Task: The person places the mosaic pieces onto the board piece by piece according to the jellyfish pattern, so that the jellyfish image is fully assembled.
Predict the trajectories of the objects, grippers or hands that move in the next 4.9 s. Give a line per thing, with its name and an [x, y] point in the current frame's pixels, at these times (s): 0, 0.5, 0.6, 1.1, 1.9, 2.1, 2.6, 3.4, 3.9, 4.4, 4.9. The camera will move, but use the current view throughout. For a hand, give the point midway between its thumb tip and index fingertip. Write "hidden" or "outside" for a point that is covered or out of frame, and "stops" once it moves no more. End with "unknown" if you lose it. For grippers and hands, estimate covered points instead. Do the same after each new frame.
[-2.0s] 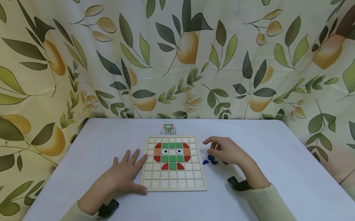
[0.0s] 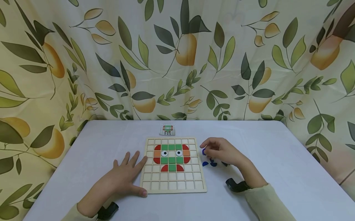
blue semicircle mosaic piece: [204, 152] [198, 155] [198, 156] [192, 162] [183, 172] [183, 174] stops
right hand: [209, 150] [203, 156] [202, 158] [196, 162] [189, 172] [187, 174] [188, 178] [197, 164] [214, 156] [212, 163] [212, 164]

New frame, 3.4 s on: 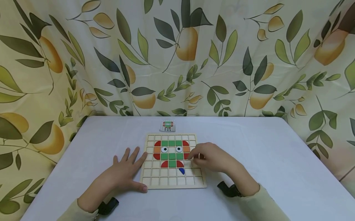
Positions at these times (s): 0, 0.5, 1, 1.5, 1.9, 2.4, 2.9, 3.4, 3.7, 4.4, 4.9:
blue semicircle mosaic piece: [205, 160] [205, 160] [205, 160] [205, 160] [202, 156] [195, 161] [185, 175] [183, 179] stops
right hand: [197, 160] [214, 152] [212, 159] [212, 160] [210, 157] [201, 162] [192, 173] [191, 179] [188, 180] [186, 177] [198, 162]

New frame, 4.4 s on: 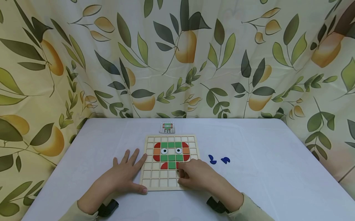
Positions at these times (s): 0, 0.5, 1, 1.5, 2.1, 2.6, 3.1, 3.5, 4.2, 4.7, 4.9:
blue semicircle mosaic piece: [211, 157] hidden hidden hidden [201, 156] [179, 170] [171, 175] stops
right hand: [186, 179] [198, 163] [211, 155] [214, 157] [209, 156] [184, 167] [174, 172] [180, 176] [176, 177] [199, 154] [213, 158]

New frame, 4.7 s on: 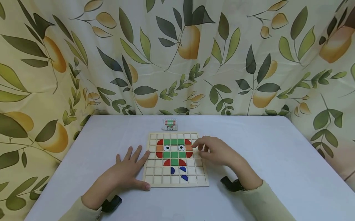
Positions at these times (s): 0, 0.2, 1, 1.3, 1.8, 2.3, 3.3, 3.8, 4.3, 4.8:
blue semicircle mosaic piece: hidden hidden hidden hidden [199, 156] [185, 165] [174, 180] stops
right hand: [202, 151] [216, 156] [222, 159] [219, 158] [205, 157] [193, 164] [179, 178] [183, 178] [180, 182] [180, 179]

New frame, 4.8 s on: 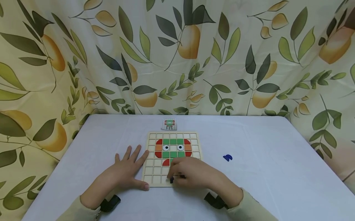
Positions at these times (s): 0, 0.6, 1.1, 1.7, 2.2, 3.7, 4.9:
blue semicircle mosaic piece: [226, 158] [226, 156] [225, 154] [211, 156] [191, 158] [165, 170] [164, 170]
right hand: [179, 178] [224, 150] [231, 155] [219, 157] [201, 159] [175, 171] [186, 164]

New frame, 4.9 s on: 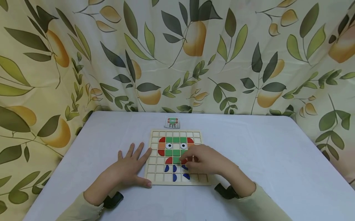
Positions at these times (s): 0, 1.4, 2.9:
right hand: [189, 163] [240, 167] [173, 174]

